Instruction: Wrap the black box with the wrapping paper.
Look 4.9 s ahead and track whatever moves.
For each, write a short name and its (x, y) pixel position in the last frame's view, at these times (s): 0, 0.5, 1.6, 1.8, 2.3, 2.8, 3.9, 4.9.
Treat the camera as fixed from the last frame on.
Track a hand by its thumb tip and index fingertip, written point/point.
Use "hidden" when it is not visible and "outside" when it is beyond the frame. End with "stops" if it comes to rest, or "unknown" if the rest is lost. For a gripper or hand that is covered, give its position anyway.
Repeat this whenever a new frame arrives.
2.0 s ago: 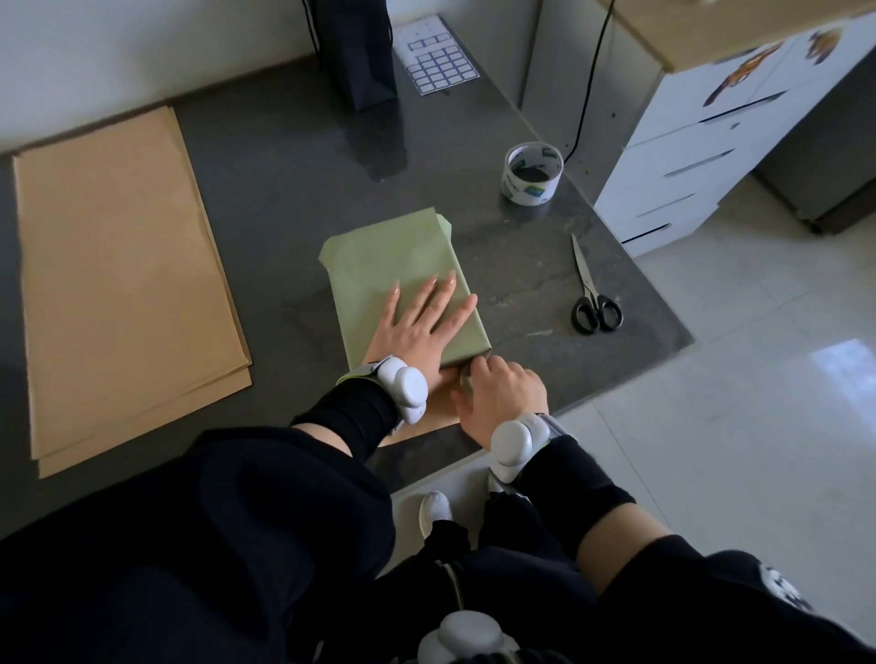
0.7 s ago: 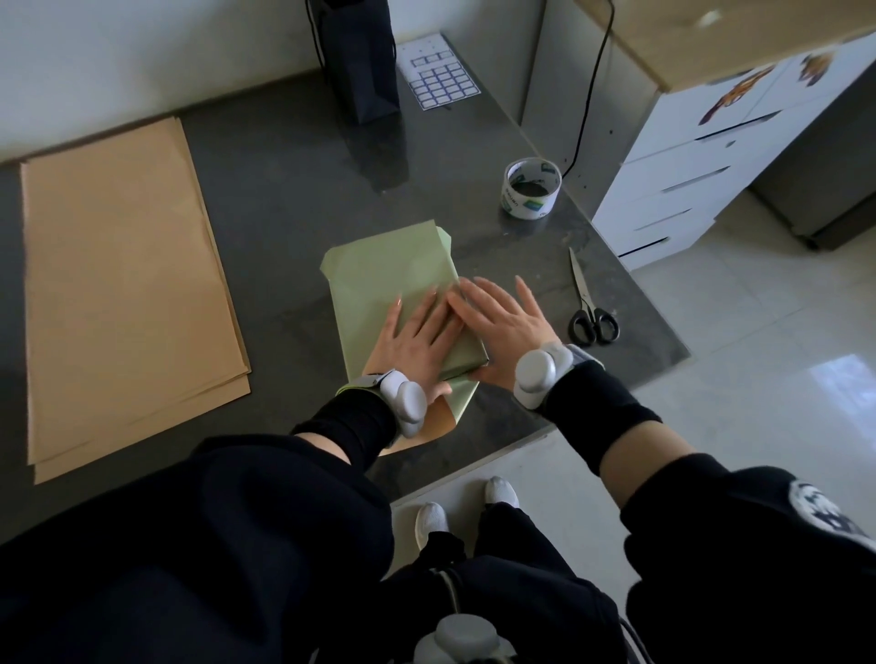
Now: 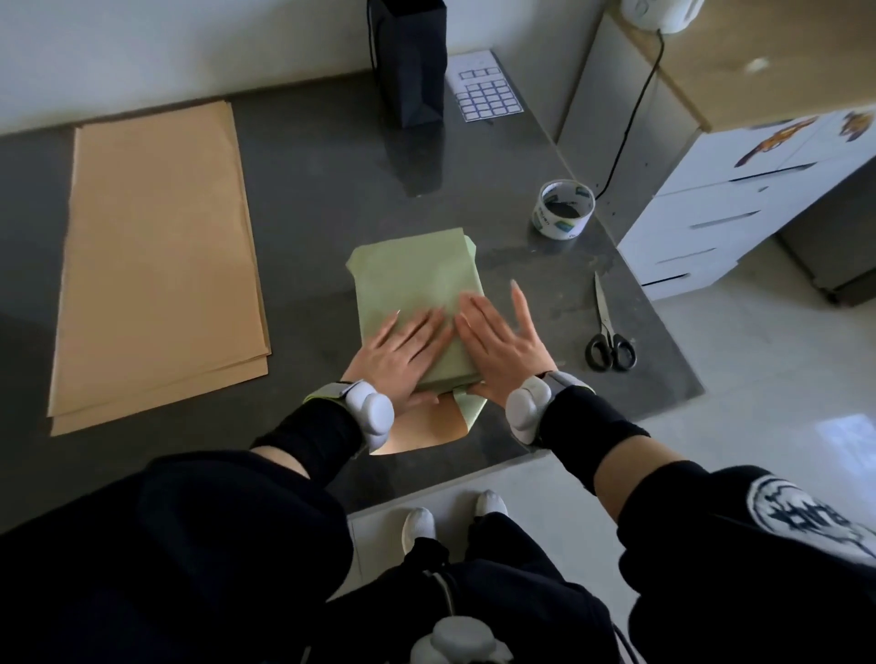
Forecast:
left hand: (428, 405)/(438, 326) (411, 393)/(374, 324) (382, 410)/(364, 434) (396, 415)/(365, 422) (426, 409)/(402, 400) (431, 416)/(426, 400) (411, 390)/(405, 330) (413, 378)/(467, 372)
right hand: (463, 384)/(473, 326) (468, 409)/(446, 319) (461, 396)/(445, 314) (459, 393)/(443, 312) (463, 402)/(445, 316) (461, 404)/(446, 317) (463, 405)/(445, 318) (442, 386)/(458, 303)

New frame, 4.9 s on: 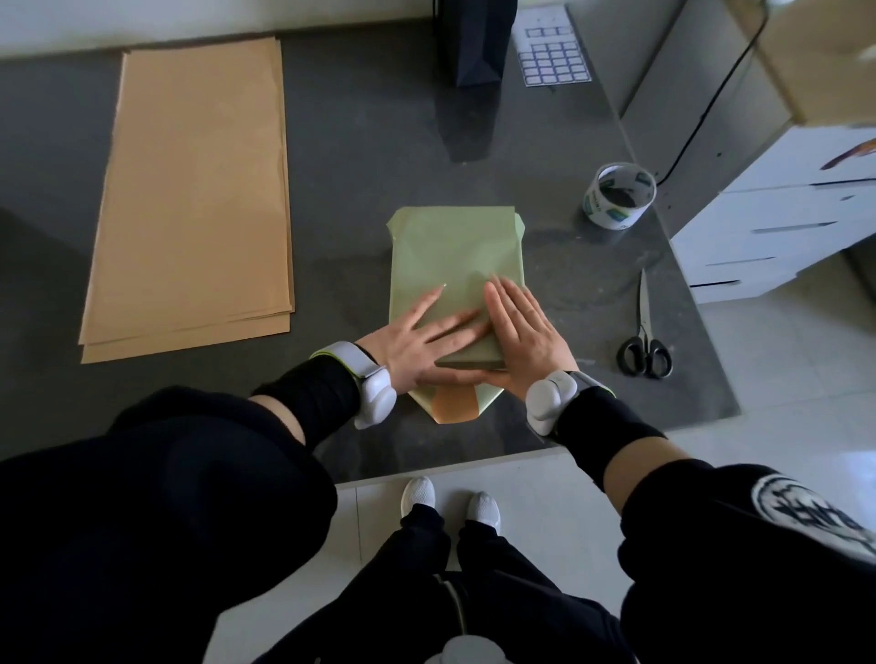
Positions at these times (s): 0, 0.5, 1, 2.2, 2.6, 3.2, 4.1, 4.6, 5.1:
left hand: (434, 356)/(491, 359) (445, 361)/(488, 360) (438, 357)/(485, 359) (438, 346)/(491, 360) (449, 345)/(490, 358) (455, 351)/(494, 358) (437, 366)/(482, 360) (442, 362)/(494, 356) (457, 377)/(501, 352)
right hand: (463, 369)/(492, 286) (482, 366)/(491, 296) (405, 451)/(411, 403) (509, 407)/(501, 406) (503, 387)/(500, 381) (500, 400)/(492, 378) (487, 417)/(490, 393) (519, 412)/(511, 382) (490, 416)/(497, 386)

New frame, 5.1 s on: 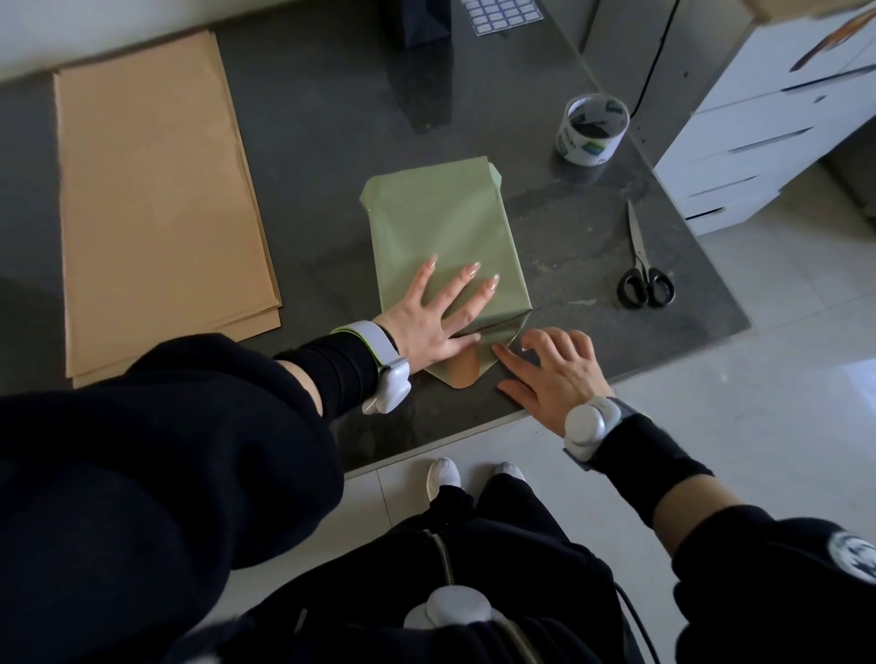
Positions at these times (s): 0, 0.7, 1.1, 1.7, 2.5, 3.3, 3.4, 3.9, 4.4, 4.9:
left hand: (459, 340)/(499, 306) (442, 334)/(478, 316) (439, 332)/(487, 310) (430, 333)/(486, 322) (428, 328)/(484, 320) (431, 336)/(487, 320) (437, 337)/(490, 321) (452, 338)/(475, 322) (478, 333)/(487, 303) (459, 318)/(492, 283)
right hand: (500, 371)/(501, 342) (445, 390)/(437, 357) (409, 387)/(412, 346) (423, 394)/(421, 345) (494, 391)/(494, 365) (494, 353)/(494, 361) (501, 346)/(506, 360) (500, 347)/(505, 345) (497, 326)/(509, 343) (497, 327)/(507, 339)

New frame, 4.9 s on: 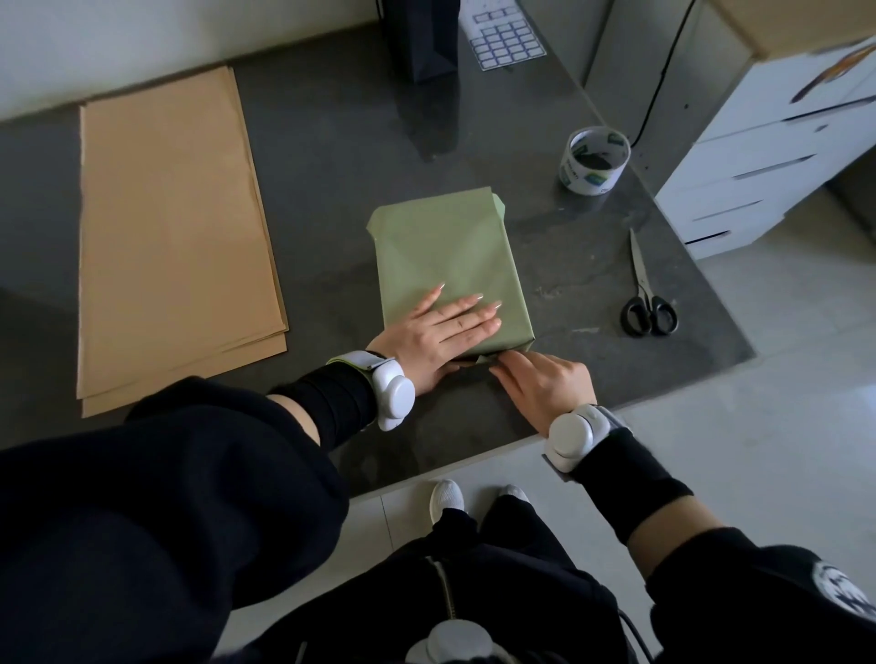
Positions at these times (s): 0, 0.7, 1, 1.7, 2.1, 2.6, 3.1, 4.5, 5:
black box in green wrapping paper: (448, 277) (448, 274) (447, 275) (444, 280) (445, 277) (444, 275) (454, 270) (467, 273) (461, 274)
piece of clear tape: hidden hidden hidden hidden hidden hidden hidden (723, 388) (664, 425)
left hand: (463, 346)/(495, 311) (473, 348)/(495, 311) (474, 348)/(484, 309) (450, 356)/(458, 302) (454, 345)/(458, 301) (457, 344)/(460, 303) (465, 343)/(470, 302) (480, 340)/(473, 301) (477, 338)/(474, 301)
right hand: (500, 355)/(510, 367) (493, 343)/(504, 358) (489, 339)/(488, 294) (485, 365)/(491, 294) (475, 337)/(487, 291) (476, 343)/(486, 294) (593, 330)/(595, 328) (736, 382)/(729, 392) (656, 447)/(654, 441)

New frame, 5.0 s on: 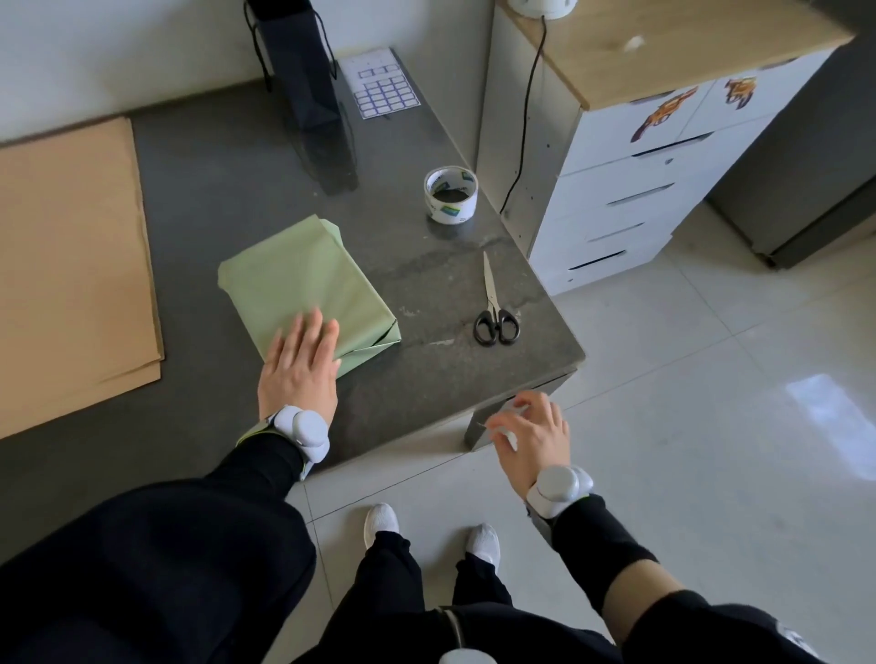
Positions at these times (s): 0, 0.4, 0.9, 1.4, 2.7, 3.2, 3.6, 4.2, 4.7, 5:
black box in green wrapping paper: (309, 297) (303, 299) (294, 297) (294, 299) (292, 302) (291, 300) (301, 296) stops
piece of clear tape: (501, 422) (430, 365) (354, 357) (313, 357) hidden hidden hidden hidden hidden hidden
left hand: (329, 354)/(325, 321) (325, 355)/(321, 319) (326, 357)/(316, 333) (315, 359)/(315, 338) (308, 362)/(317, 341) (316, 367)/(315, 337) (317, 362)/(313, 333) (320, 359)/(314, 330) (327, 368)/(315, 330) (337, 365)/(312, 321)
right hand: (496, 442)/(491, 437) (430, 380)/(417, 345) (363, 376)/(359, 377) (322, 355)/(303, 336) (303, 345)/(290, 354) (322, 351)/(300, 322) (365, 355)/(371, 334) (331, 357)/(338, 358) (357, 308)/(369, 283) (411, 301)/(410, 307)

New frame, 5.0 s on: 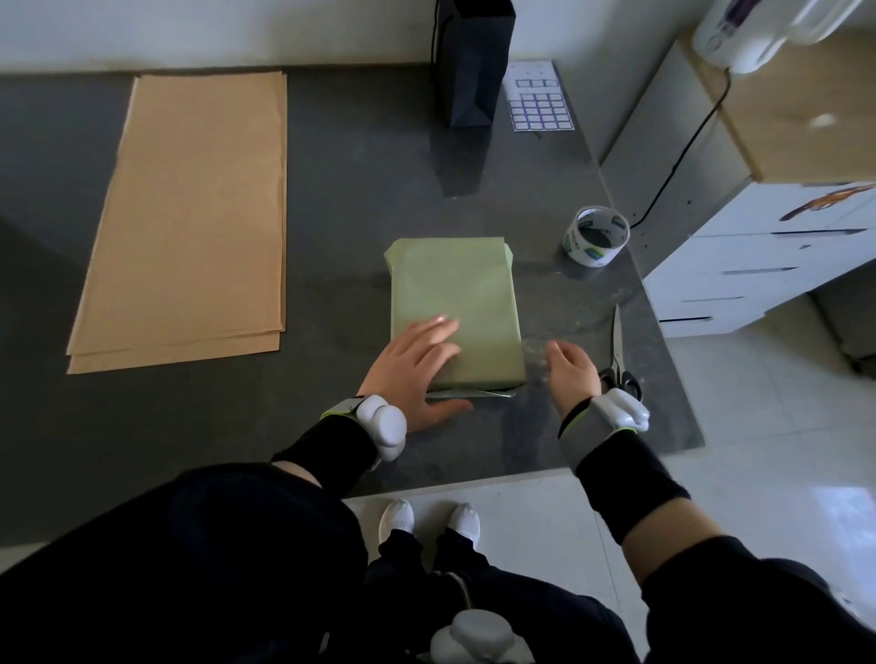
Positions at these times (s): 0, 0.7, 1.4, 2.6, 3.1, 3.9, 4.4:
black box in green wrapping paper: (454, 314) (469, 273) (468, 316) (470, 325) stops
left hand: (471, 395)/(455, 343) (422, 289)/(402, 273) (451, 332)/(404, 272) (424, 292)/(418, 276) (421, 289)/(388, 243) (418, 296)/(394, 245) (426, 275)/(397, 246)
right hand: (547, 343)/(539, 346) (503, 305)/(527, 300) (477, 343)/(526, 292) (508, 310)/(535, 273) (514, 304)/(548, 262) (526, 305)/(545, 266) (529, 298)/(539, 266)

